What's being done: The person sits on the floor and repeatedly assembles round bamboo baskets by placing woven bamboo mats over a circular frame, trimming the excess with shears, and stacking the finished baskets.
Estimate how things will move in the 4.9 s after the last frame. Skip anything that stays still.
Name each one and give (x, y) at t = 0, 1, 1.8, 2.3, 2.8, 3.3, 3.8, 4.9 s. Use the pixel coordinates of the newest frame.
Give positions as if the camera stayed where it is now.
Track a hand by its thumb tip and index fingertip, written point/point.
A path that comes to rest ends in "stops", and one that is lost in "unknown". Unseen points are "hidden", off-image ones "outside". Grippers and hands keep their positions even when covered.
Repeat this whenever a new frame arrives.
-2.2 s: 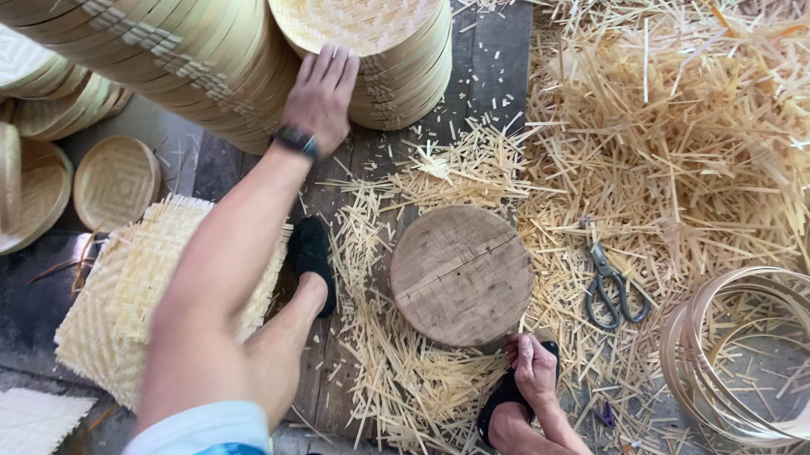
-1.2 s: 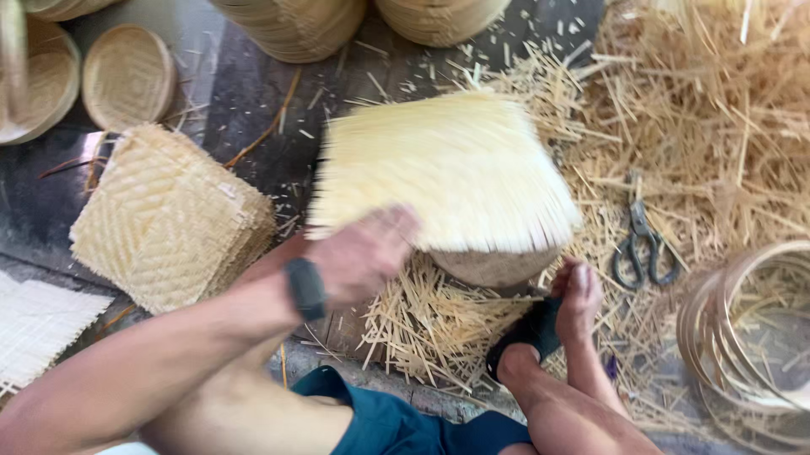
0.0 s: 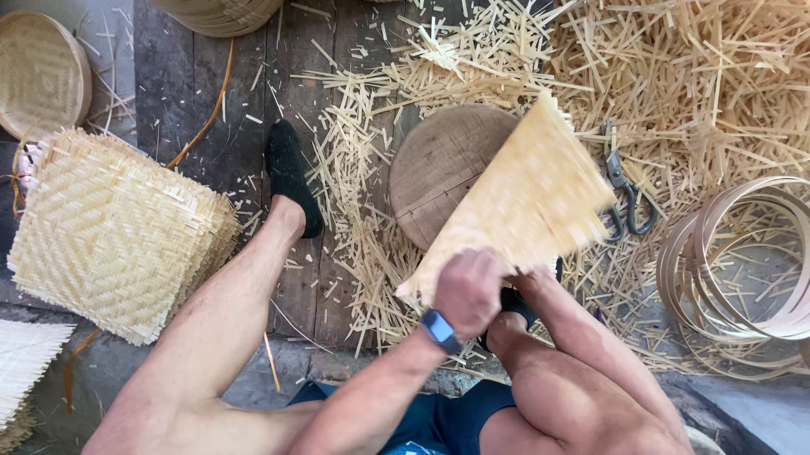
woven bamboo mat shaped into a basket: (519, 202) (470, 184) (462, 187) (489, 185) stops
thin bamboo hoop: hidden outside outside outside (650, 167) (549, 178) (540, 209) (526, 191)
left hand: (487, 269)/(491, 266) (394, 181)/(375, 167) (397, 173)/(367, 155) (419, 160)/(372, 123) (456, 114)/(503, 99) (395, 92)/(395, 138) (406, 106)/(402, 142) (396, 131)/(392, 171)
right hand: (468, 237)/(477, 198) (724, 307)/(748, 305) outside outside outside outside/(788, 182) (668, 151)/(644, 131) (693, 119)/(668, 164)

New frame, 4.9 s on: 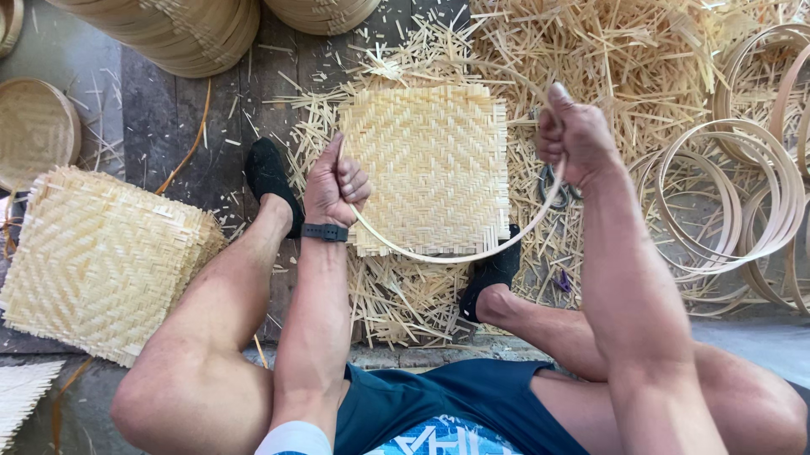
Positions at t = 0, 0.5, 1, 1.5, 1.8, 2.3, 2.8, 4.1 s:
woven bamboo mat shaped into a basket: (424, 171) (424, 171) (418, 150) (419, 147) (414, 156) (428, 157) (449, 163) (461, 148)
thin bamboo hoop: (449, 164) (427, 115) (417, 154) (419, 149) (414, 158) (428, 168) (446, 167) (460, 150)
left hand: (330, 133)/(332, 169) (313, 147)/(333, 178) (343, 165)/(333, 152) (349, 164)/(338, 158) (345, 174)/(337, 172) (369, 165)/(361, 161) (439, 88)/(434, 82) (450, 84)/(436, 104)
right hand: (558, 82)/(551, 121) (549, 116)/(529, 141) (490, 154)/(496, 136) (489, 147)/(496, 138) (486, 157)/(491, 150) (511, 161)/(516, 157) (409, 239)/(409, 194) (521, 83)/(514, 112)

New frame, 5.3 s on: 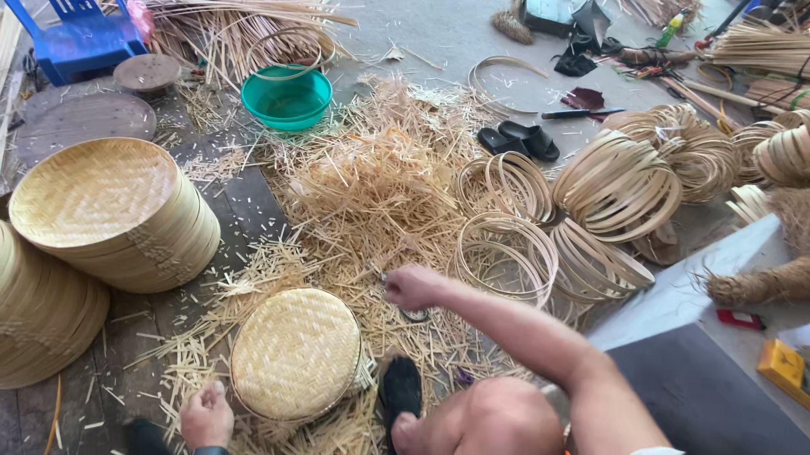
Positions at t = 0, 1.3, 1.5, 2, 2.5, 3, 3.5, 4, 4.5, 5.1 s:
woven bamboo mat shaped into a basket: (297, 354) (245, 366) (241, 364) (245, 402) (366, 374) (366, 378) (378, 412) (241, 411) (228, 410) (219, 398)
thin bamboo hoop: (297, 354) (311, 371) (313, 371) (311, 404) (292, 394) (294, 393) (308, 394) (307, 389) (301, 389) (290, 392)
round wooden mold: hidden (312, 371) (315, 370) (312, 401) (291, 393) (293, 392) (308, 393) (306, 389) (300, 388) (291, 392)
metal shears: (408, 303) (408, 303) (408, 303) (408, 317) (414, 352) (386, 354) (388, 344) (363, 344) (346, 339) (361, 343)
left hand: (222, 379)/(215, 389) (308, 378)/(259, 386) (301, 399)/(260, 380) (317, 374)/(267, 377) (337, 377)/(294, 346) (342, 389)/(304, 348) (350, 399)/(334, 345) (343, 416)/(343, 358) (336, 411)/(342, 372) (344, 405)/(309, 370)
right hand: (387, 296)/(396, 295) (317, 362)/(307, 322) (322, 360)/(303, 326) (391, 321)/(398, 306) (404, 363)/(418, 358) (390, 350)/(399, 343) (384, 346)/(398, 316) (372, 345)/(382, 315) (371, 340)/(373, 310) (371, 346)/(379, 326)

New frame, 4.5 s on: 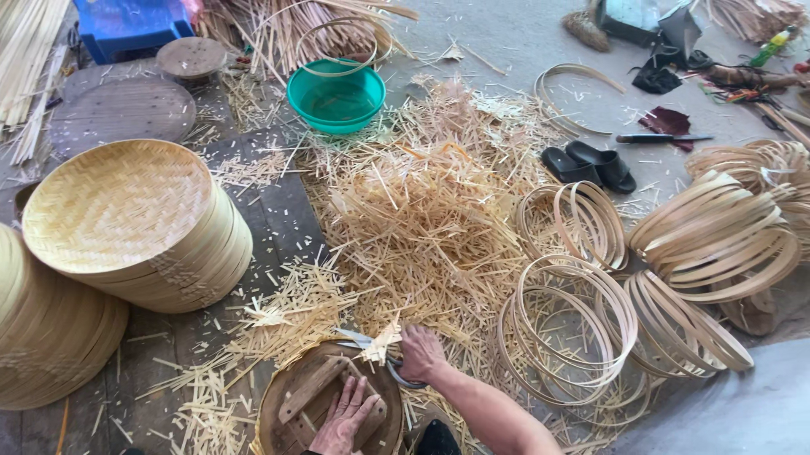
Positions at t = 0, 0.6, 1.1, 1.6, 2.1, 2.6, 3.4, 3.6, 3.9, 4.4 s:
woven bamboo mat shaped into a basket: (259, 423) (252, 412) outside outside outside (227, 439) (264, 368) (268, 369) (303, 360) (327, 358)
thin bamboo hoop: (332, 407) (321, 412) (324, 432) (320, 419) (310, 424) (311, 426) (306, 430) (305, 434) (309, 434) (312, 438)
round wooden mold: (332, 407) (322, 412) (324, 432) (320, 419) (310, 424) (311, 426) (306, 430) (305, 434) (309, 434) (312, 438)
metal shears: (380, 351) (394, 355) (404, 365) (391, 355) (380, 357) (375, 358) (381, 361) (354, 366) (383, 366) (384, 369)
left hand: (366, 435)/(374, 395) (374, 433)/(341, 390) outside/(346, 409) (359, 424)/(302, 395) (354, 429)/(308, 390) (352, 453)/(321, 393) (344, 448)/(299, 402) (357, 420)/(301, 399) (357, 446)/(313, 405) outside/(327, 415)
right hand: (407, 364)/(410, 331) (405, 370)/(416, 347) (413, 369)/(417, 352) (409, 360)/(413, 341) (396, 370)/(409, 340) (386, 367)/(395, 341) (400, 364)/(404, 348) (372, 378)/(379, 345) (399, 369)/(403, 353) (397, 374)/(407, 357)

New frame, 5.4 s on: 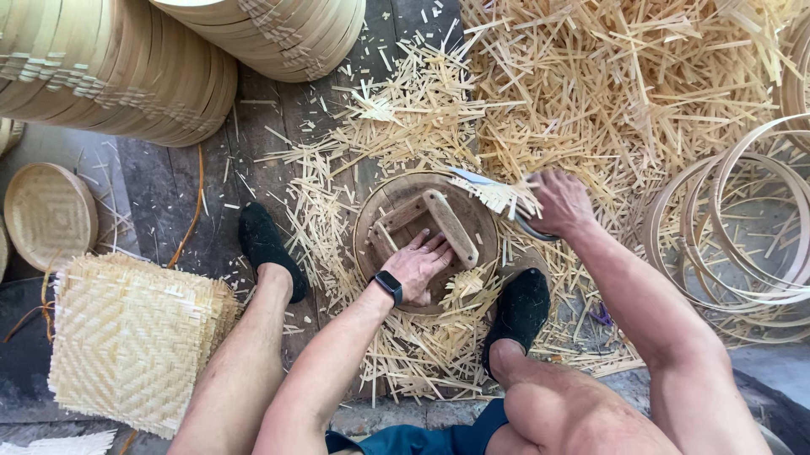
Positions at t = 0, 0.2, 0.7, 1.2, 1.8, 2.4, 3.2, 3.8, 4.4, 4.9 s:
woven bamboo mat shaped into a basket: hidden hidden hidden hidden hidden hidden (426, 288) (399, 190) (316, 178) (398, 220)
thin bamboo hoop: (427, 241) (426, 242) (430, 243) (438, 241) (428, 241) (421, 240) (425, 217) (412, 190) (322, 173) (402, 218)
round wooden mold: (427, 241) (425, 242) (430, 243) (440, 242) (427, 241) (421, 240) (425, 217) (435, 191) (489, 246) (487, 243)
metal shears: (506, 196) (488, 187) (593, 185) (553, 196) stops
left hand: (421, 303)/(452, 247) (419, 305)/(451, 249) (438, 172)/(433, 179) (458, 180)/(449, 177) (369, 207)/(366, 207) (374, 288)/(369, 285) (408, 281)/(406, 285) (401, 254)/(376, 244) (242, 205)/(254, 200) (314, 185)/(329, 197)
right hand: (521, 218)/(537, 177) (512, 209)/(519, 173) (589, 220)/(616, 204) (493, 228)/(496, 230) (501, 260)/(505, 261) (502, 279)/(505, 277) (491, 238)/(497, 239) (450, 185)/(433, 184) (539, 211)/(500, 210) (530, 222)/(492, 221)

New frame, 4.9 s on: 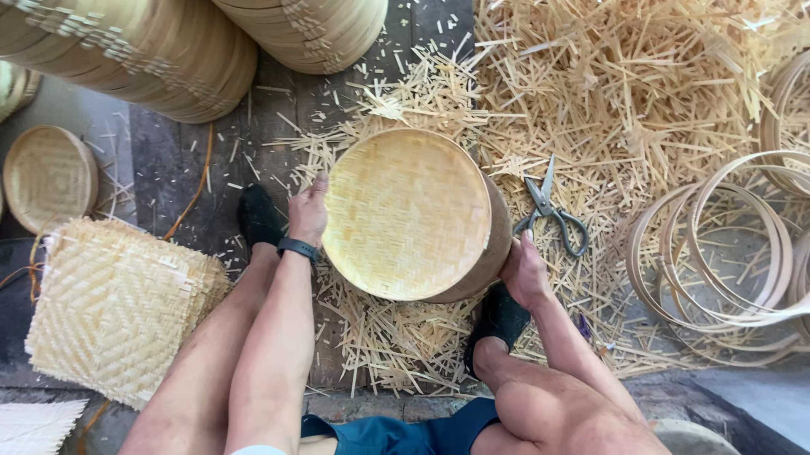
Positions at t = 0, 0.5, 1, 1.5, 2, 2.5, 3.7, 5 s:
woven bamboo mat shaped into a basket: (405, 215) (426, 212) outside outside outside outside hidden hidden
thin bamboo hoop: (405, 215) (426, 213) outside outside outside hidden hidden hidden
round wooden mold: (487, 246) (437, 225) (437, 225) (437, 225) (437, 225) (437, 225) hidden hidden
square woven bamboo mat: (116, 312) (116, 312) (116, 312) (116, 312) (116, 312) (139, 310) (407, 217) (408, 202)
left hand: (321, 173)/(334, 188) (484, 276)/(488, 246) (325, 0)/(332, 9) outside (265, 154)/(247, 112) (226, 324)/(183, 314) (417, 276)/(410, 275) (357, 225)/(346, 223)
right hand: (529, 231)/(491, 228) (511, 267)/(506, 265) (513, 268)/(513, 272) (512, 262)/(510, 261) (514, 257)/(512, 262) (479, 275)/(469, 289) (490, 222)/(492, 216) (419, 259)/(416, 221)

